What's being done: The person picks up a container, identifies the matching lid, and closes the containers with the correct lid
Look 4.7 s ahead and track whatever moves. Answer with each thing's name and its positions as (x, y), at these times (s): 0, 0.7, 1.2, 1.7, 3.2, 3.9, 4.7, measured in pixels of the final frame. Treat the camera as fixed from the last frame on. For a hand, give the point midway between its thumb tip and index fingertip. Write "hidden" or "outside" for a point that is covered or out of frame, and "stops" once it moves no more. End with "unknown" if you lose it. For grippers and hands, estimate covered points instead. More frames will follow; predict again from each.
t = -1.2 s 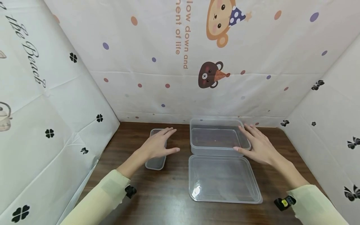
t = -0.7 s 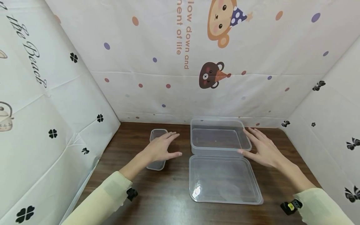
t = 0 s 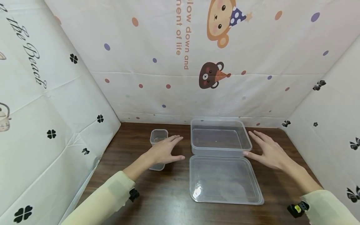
left hand: (184, 148) (186, 151) (187, 154) (188, 160) (191, 166) (192, 168) (191, 169)
right hand: (250, 143) (255, 146) (258, 151) (258, 156) (252, 169) (252, 172) (253, 175)

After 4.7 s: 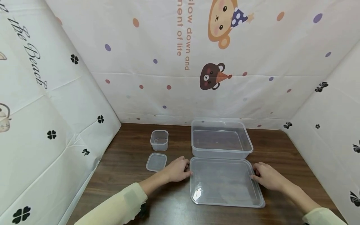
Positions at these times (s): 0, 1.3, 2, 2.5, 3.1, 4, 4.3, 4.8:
large clear rectangular plastic lid: (225, 181) (223, 182) (222, 182) (222, 183) (220, 184) (219, 180) (219, 178) (219, 173)
left hand: (192, 171) (193, 171) (192, 170) (191, 172) (188, 170) (186, 165) (185, 163) (184, 157)
right hand: (254, 177) (251, 177) (251, 176) (251, 174) (252, 175) (252, 171) (252, 169) (251, 164)

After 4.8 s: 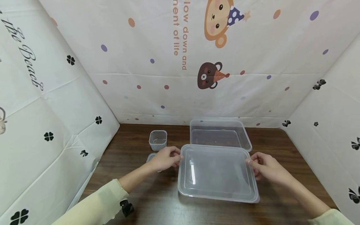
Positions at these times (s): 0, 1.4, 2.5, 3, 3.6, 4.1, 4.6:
large clear rectangular plastic lid: (217, 173) (214, 156) (212, 149) (212, 146) (212, 144) (214, 141) (216, 137)
left hand: (183, 157) (181, 143) (181, 136) (181, 133) (180, 132) stops
right hand: (250, 163) (249, 147) (247, 145) (249, 142) (249, 140) (251, 137) (254, 133)

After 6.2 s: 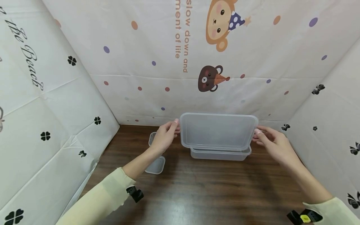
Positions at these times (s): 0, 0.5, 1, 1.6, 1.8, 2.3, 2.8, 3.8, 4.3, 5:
large clear rectangular plastic lid: (218, 131) (219, 129) (220, 129) (219, 129) (218, 129) (218, 131) (218, 133) (215, 138) (216, 142) (215, 144)
left hand: (179, 122) (180, 122) (181, 122) (179, 123) (180, 124) (180, 124) (180, 126) (180, 134) (183, 141) (184, 141)
right hand: (259, 129) (263, 127) (264, 128) (262, 130) (261, 130) (260, 130) (258, 132) (252, 142) stops

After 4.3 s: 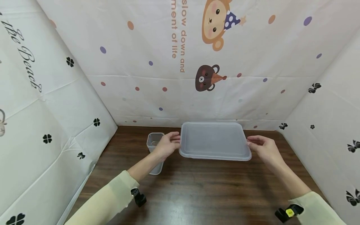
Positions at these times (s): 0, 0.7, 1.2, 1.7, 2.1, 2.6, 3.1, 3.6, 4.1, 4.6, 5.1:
left hand: (181, 140) (182, 140) (184, 140) (185, 139) (187, 136) (188, 135) stops

